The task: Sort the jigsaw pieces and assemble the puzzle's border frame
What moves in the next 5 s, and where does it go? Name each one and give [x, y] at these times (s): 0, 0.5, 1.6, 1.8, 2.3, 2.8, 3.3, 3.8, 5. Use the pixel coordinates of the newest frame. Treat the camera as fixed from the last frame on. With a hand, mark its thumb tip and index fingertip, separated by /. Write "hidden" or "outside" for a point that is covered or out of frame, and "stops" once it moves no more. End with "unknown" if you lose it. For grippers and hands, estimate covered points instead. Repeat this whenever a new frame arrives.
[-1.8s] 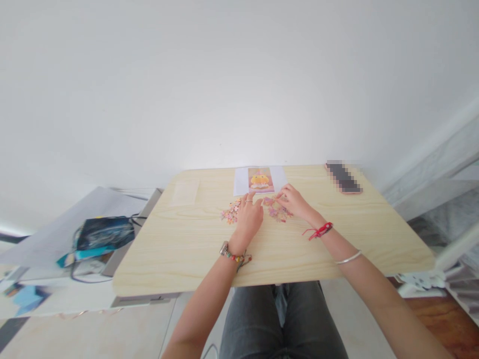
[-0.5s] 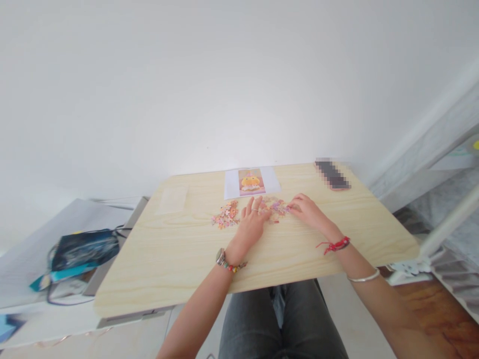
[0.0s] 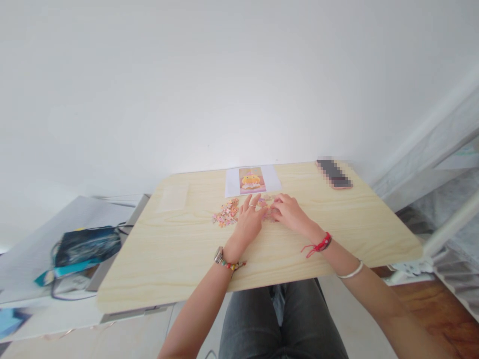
left hand: [257, 216]/[268, 210] [255, 215]/[266, 207] [248, 214]/[259, 205] [247, 214]/[259, 204] [251, 215]/[263, 204] [256, 207]/[260, 203] [262, 197]/[264, 194] [257, 202]/[260, 199] [258, 233]/[264, 222]
right hand: [272, 214]/[271, 212] [280, 211]/[280, 212] [273, 206]/[269, 203] [264, 209]/[260, 207] [281, 197]/[279, 195] [283, 196]/[283, 197] [295, 210]/[295, 211] [293, 204]/[296, 206] [287, 215]/[288, 214]

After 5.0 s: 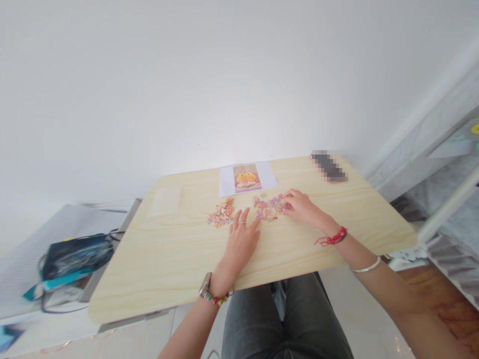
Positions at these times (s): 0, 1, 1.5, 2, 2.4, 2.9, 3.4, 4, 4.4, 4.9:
left hand: [255, 231]/[260, 220] [256, 226]/[262, 215] [268, 205]/[268, 203] [268, 202]/[269, 202] [257, 205]/[260, 206] [249, 206]/[255, 203] [256, 224]/[256, 223] [249, 220]/[252, 225] [251, 218]/[253, 219] [254, 218]/[257, 216]
right hand: [284, 211]/[284, 211] [275, 202]/[277, 201] [280, 208]/[284, 210] [287, 215]/[286, 219] [283, 203]/[279, 201] [274, 205]/[276, 205] [272, 221]/[266, 216] [293, 211]/[290, 208] [290, 205]/[287, 206] [293, 209]/[287, 210]

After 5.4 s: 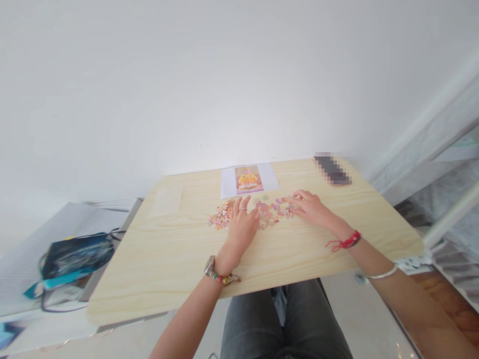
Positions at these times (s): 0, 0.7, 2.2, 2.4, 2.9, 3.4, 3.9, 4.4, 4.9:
left hand: [255, 218]/[258, 213] [260, 205]/[262, 205] [250, 212]/[254, 207] [242, 211]/[246, 206] [256, 232]/[256, 226] [256, 230]/[256, 225] [256, 227]/[256, 224] [250, 234]/[252, 228] [258, 241]/[260, 233]
right hand: [293, 210]/[288, 205] [297, 207]/[294, 204] [268, 203]/[267, 203] [256, 203]/[260, 204] [270, 207]/[272, 202] [283, 217]/[283, 213] [299, 203]/[297, 199] [291, 197]/[292, 199] [278, 230]/[278, 228]

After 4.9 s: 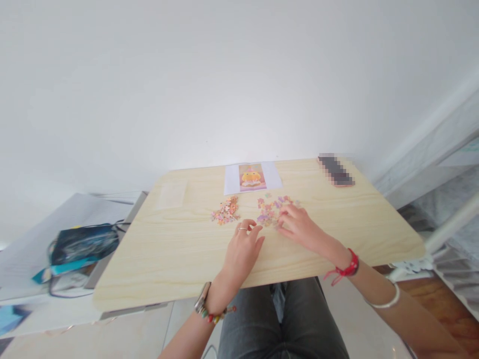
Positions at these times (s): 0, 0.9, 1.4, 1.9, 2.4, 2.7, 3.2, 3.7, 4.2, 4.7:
small pinkish-brown jigsaw piece: [277, 226] [268, 237] stops
left hand: [260, 238]/[263, 229] [259, 237]/[261, 230] [267, 226]/[266, 213] [266, 226]/[266, 215] [262, 231]/[264, 219] [258, 231]/[260, 218] [260, 226]/[263, 214] [260, 227]/[260, 217] [266, 220]/[271, 208] [265, 209]/[274, 201]
right hand: [280, 227]/[280, 226] [285, 217]/[281, 215] [289, 215]/[283, 213] [289, 216]/[283, 214] [281, 221]/[275, 218] [283, 221]/[278, 219] [282, 220]/[276, 214] [289, 224]/[283, 217] [292, 217]/[284, 212] [291, 211]/[281, 206]

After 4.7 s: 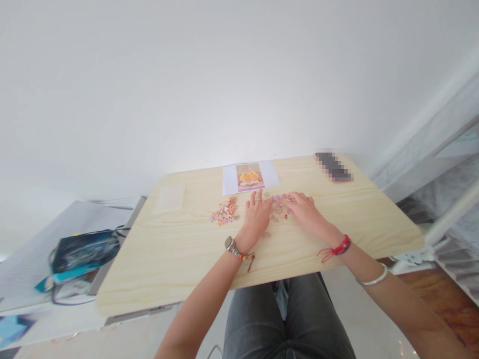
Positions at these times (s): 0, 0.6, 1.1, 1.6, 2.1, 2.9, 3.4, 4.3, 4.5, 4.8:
small pinkish-brown jigsaw piece: [268, 235] [268, 235] [268, 235] [268, 235] [262, 244] [264, 239] stops
small pinkish-purple jigsaw piece: hidden hidden hidden [270, 214] [265, 245] [268, 238] [268, 236] stops
left hand: [264, 209]/[272, 200] [260, 215]/[271, 203] [249, 236]/[262, 222] [248, 241]/[250, 232] [255, 254]/[256, 247] [259, 240]/[260, 238] [260, 242]/[264, 239] [260, 242]/[265, 240] [257, 242]/[262, 237] [249, 238]/[253, 230]
right hand: [290, 210]/[280, 204] [281, 203]/[278, 207] [280, 204]/[279, 205] [273, 216]/[273, 213] [267, 242]/[267, 238] [270, 236]/[271, 235] [270, 235]/[272, 237] [277, 232]/[273, 235] [294, 219]/[289, 219] [305, 214]/[300, 214]

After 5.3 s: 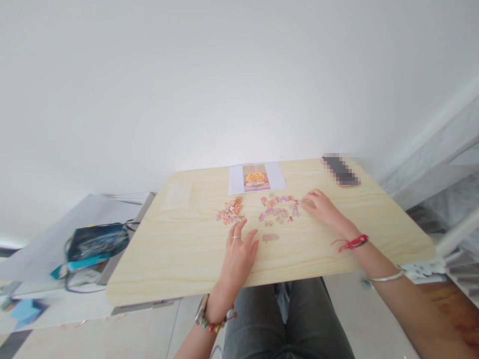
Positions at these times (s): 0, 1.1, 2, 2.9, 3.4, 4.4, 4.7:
left hand: [253, 239]/[257, 232] [252, 240]/[256, 234] [250, 241]/[254, 235] [258, 225]/[261, 220] [254, 227]/[259, 221] [263, 214]/[268, 212] [263, 217]/[270, 214]
right hand: [304, 205]/[301, 201] [298, 200]/[294, 200] [299, 220]/[295, 218] [285, 205]/[282, 204] [275, 201]/[276, 203] [291, 208]/[286, 209] [278, 216]/[277, 212]

